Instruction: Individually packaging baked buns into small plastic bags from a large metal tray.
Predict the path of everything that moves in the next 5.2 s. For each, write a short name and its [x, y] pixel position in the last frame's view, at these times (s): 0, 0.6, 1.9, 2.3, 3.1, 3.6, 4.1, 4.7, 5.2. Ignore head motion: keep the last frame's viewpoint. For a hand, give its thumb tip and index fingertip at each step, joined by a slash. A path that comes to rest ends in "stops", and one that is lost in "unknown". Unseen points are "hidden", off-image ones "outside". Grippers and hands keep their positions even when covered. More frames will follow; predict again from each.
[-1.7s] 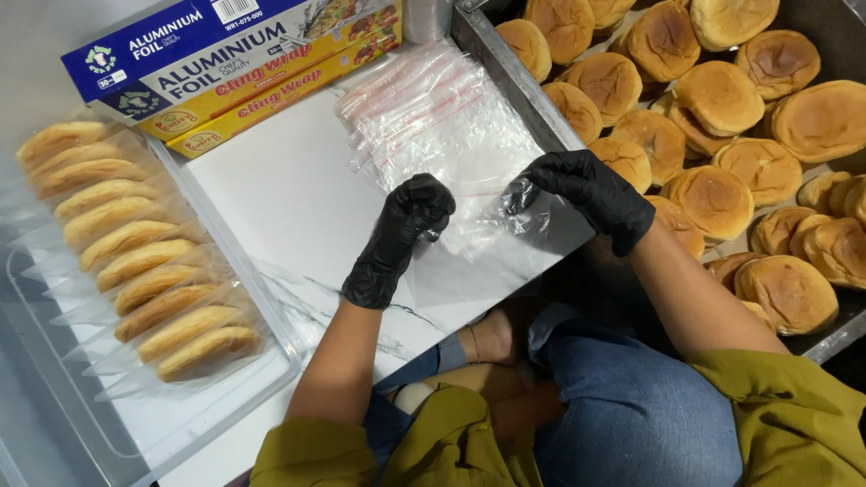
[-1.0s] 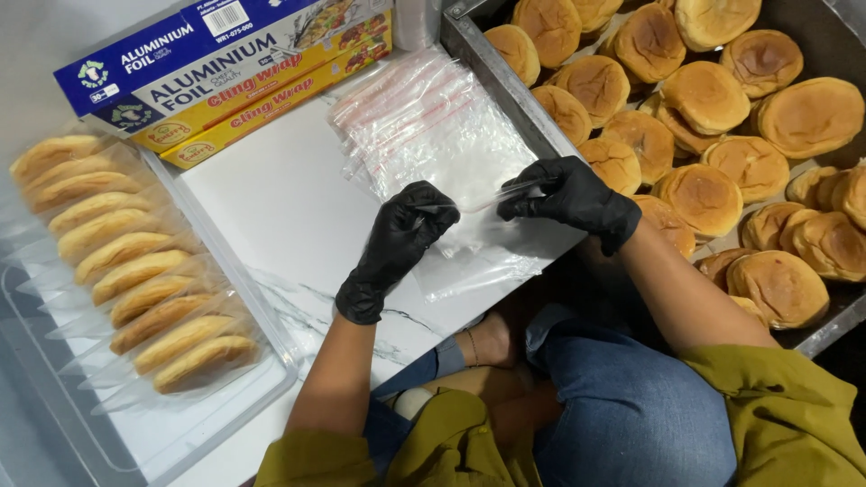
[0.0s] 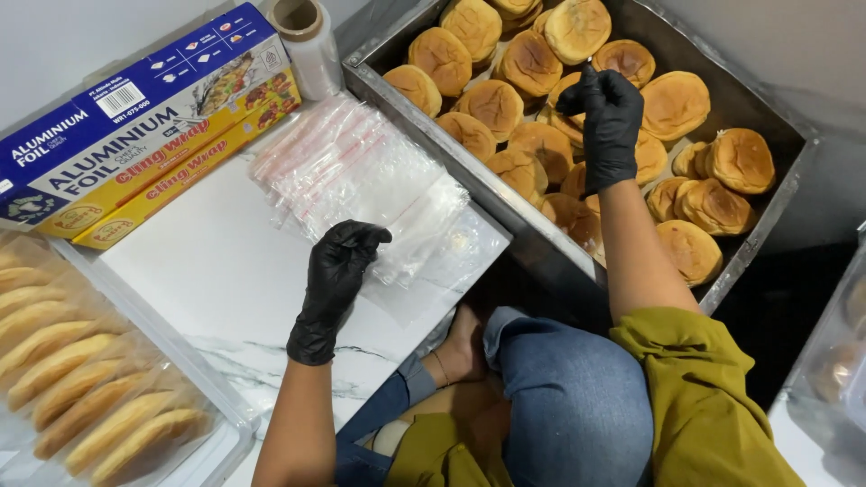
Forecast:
clear plastic bag: [430, 264] [435, 271] [430, 270] [428, 272] [402, 276] [413, 269] [400, 270] [403, 273] [409, 263]
round golden-brown bun: hidden hidden [549, 126] [500, 132] [379, 212] [372, 204] [365, 205] [368, 207] [373, 201]
left hand: [376, 238]/[383, 235] [380, 238]/[384, 232] [353, 239]/[375, 214] [380, 235]/[389, 225] [376, 213]/[377, 219] [359, 219]/[368, 222] [361, 213]/[366, 212] [366, 217]/[368, 217] [375, 219]/[370, 215]
right hand: [588, 67]/[572, 96] [547, 208]/[548, 183] [557, 131]/[553, 89] [511, 102]/[511, 86] [399, 213]/[395, 159] [578, 72]/[561, 85] [414, 201]/[410, 135] [401, 239]/[394, 234] [438, 174]/[452, 110]

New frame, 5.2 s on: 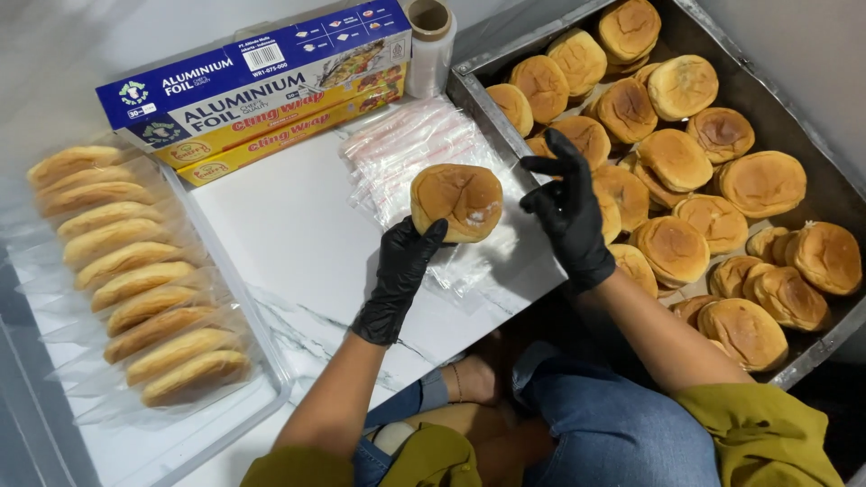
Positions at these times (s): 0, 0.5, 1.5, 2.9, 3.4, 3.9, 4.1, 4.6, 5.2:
clear plastic bag: [471, 271] [480, 278] [471, 282] [473, 284] [478, 291] [473, 285] stops
round golden-brown bun: [456, 203] [479, 216] [474, 216] [476, 218] [481, 227] [473, 217] stops
left hand: [450, 220]/[445, 215] [479, 241]/[468, 233] [478, 240]/[465, 234] [476, 237]/[464, 229] [482, 246]/[469, 239] [468, 231]/[458, 228] [467, 227]/[459, 224] [472, 234]/[462, 225] [475, 237]/[463, 226]
right hand: [530, 192]/[558, 136] [499, 209]/[500, 167] [497, 221]/[502, 170] [486, 221]/[492, 175] [507, 216]/[509, 189] [496, 197]/[490, 168] [499, 208]/[497, 169] [485, 223]/[487, 178] [500, 208]/[489, 171]

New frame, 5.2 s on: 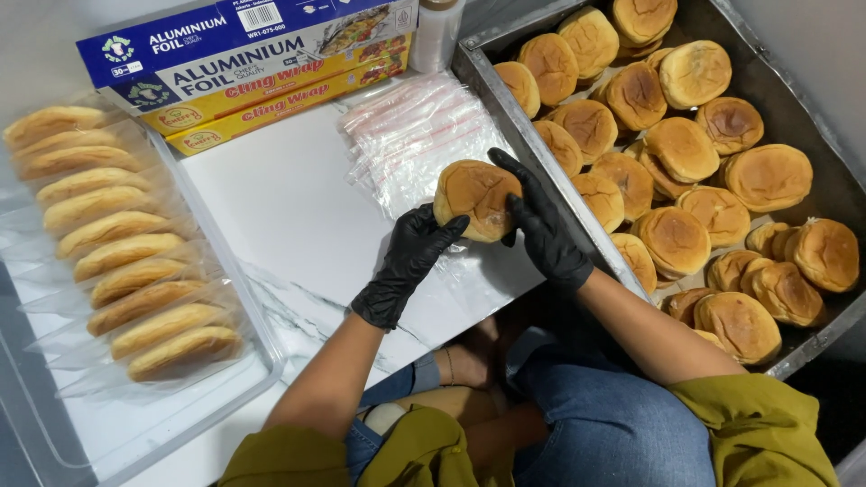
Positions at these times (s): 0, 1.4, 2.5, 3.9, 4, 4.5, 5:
round golden-brown bun: [479, 200] [458, 186] [462, 185] [493, 184] [474, 205] [467, 203] [482, 215]
left hand: [479, 220]/[467, 208] [456, 201]/[449, 198] [463, 208]/[449, 196] [448, 208]/[456, 197] [449, 205]/[457, 193] [460, 198]/[458, 189] [483, 215]/[480, 205]
right hand: [507, 191]/[498, 152] [488, 214]/[490, 152] [483, 211]/[485, 184] [501, 204]/[527, 165] [491, 218]/[498, 189] [511, 195]/[529, 209] [545, 178]/[561, 136]

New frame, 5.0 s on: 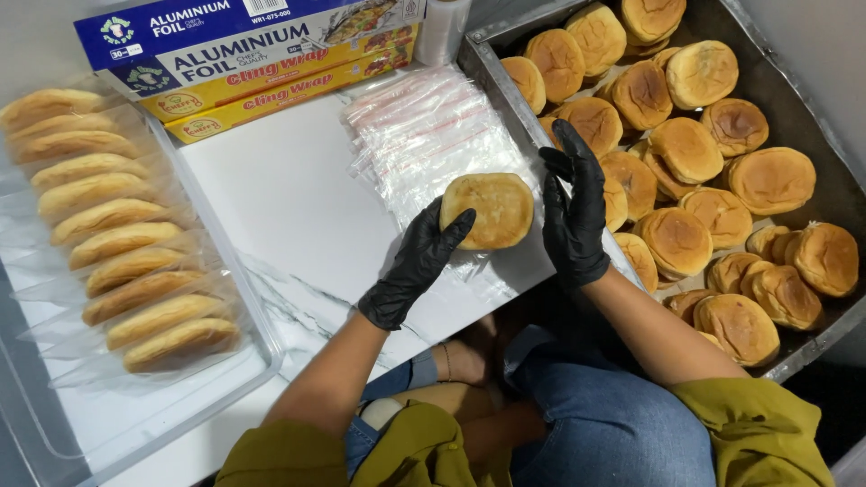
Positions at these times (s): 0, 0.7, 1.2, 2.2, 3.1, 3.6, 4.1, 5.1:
clear plastic bag: [476, 273] [472, 280] [471, 270] [488, 276] [491, 277] [490, 262] [490, 279] [487, 271]
round golden-brown bun: [487, 211] [481, 223] [467, 204] [495, 191] [494, 202] [567, 159] [510, 174] [509, 185]
left hand: [488, 211]/[485, 201] [487, 223]/[484, 207] [468, 188]/[467, 190] [487, 214]/[480, 212] [496, 229]/[473, 217] [462, 219]/[454, 167] [473, 225]/[482, 229] [462, 234]/[473, 231]
right hand: [552, 175]/[570, 133] [475, 264]/[460, 190] [476, 277]/[470, 187] [482, 216]/[506, 145] [497, 192]/[508, 157] [595, 141]/[586, 126] [515, 188]/[520, 149] [508, 205]/[520, 168]

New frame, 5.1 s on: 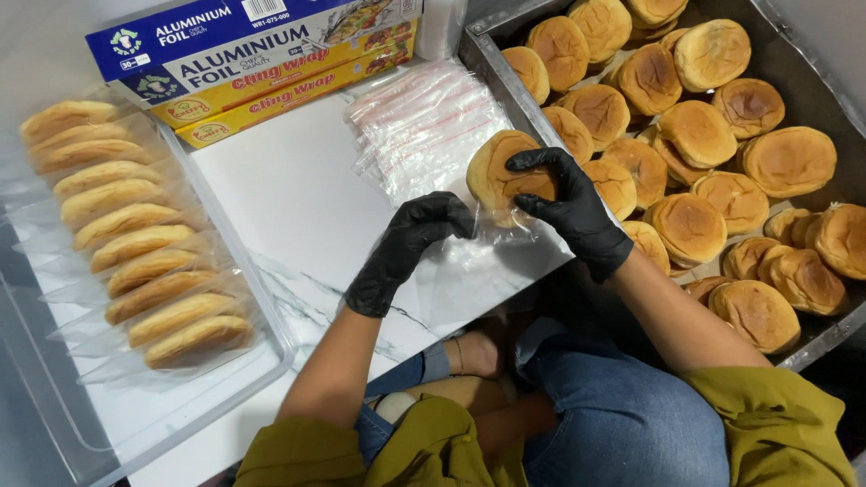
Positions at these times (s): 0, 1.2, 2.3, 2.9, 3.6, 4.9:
clear plastic bag: [490, 264] [483, 263] [481, 252] [477, 242] [494, 200] [484, 212]
round golden-brown bun: [510, 177] [500, 193] [491, 219] [481, 228] [502, 176] [477, 203]
left hand: [463, 227]/[475, 224] [467, 229]/[469, 216] [454, 198]/[455, 186] [448, 190]/[448, 182] [474, 118]/[508, 102] [459, 198]/[468, 178]
right hand: [509, 197]/[520, 159] [503, 207]/[515, 178] [506, 199]/[490, 191] [493, 226]/[481, 202] [533, 161]/[541, 128] [538, 175]/[547, 156]

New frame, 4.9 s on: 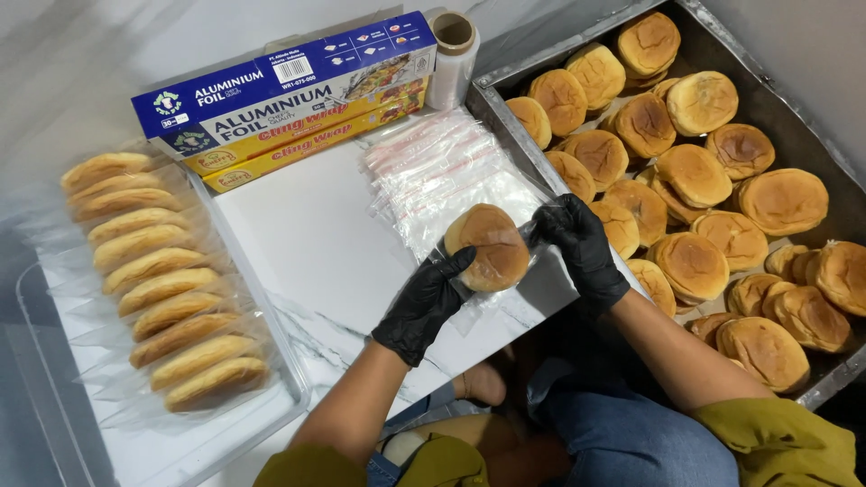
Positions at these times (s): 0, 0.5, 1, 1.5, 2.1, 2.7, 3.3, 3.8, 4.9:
clear plastic bag: [494, 254] [487, 251] [482, 257] [477, 257] [480, 259] [482, 259] [483, 261] [487, 254] [465, 238]
round golden-brown bun: [487, 248] [479, 244] [471, 252] [467, 255] [470, 255] [472, 256] [474, 259] [476, 251] [449, 233]
left hand: [470, 243]/[478, 223] [473, 254]/[477, 237] [477, 258]/[478, 235] [480, 263]/[473, 247] [473, 273]/[472, 251] [475, 270]/[476, 244] [481, 268]/[480, 243] [477, 253]/[474, 227] [445, 230]/[442, 203]
right hand: [544, 219]/[552, 200] [526, 234]/[543, 195] [521, 236]/[531, 196] [552, 203]/[544, 197] [561, 224]/[545, 206] [517, 249]/[521, 228] [502, 248]/[522, 245] [518, 231]/[524, 228] [516, 234]/[502, 229]

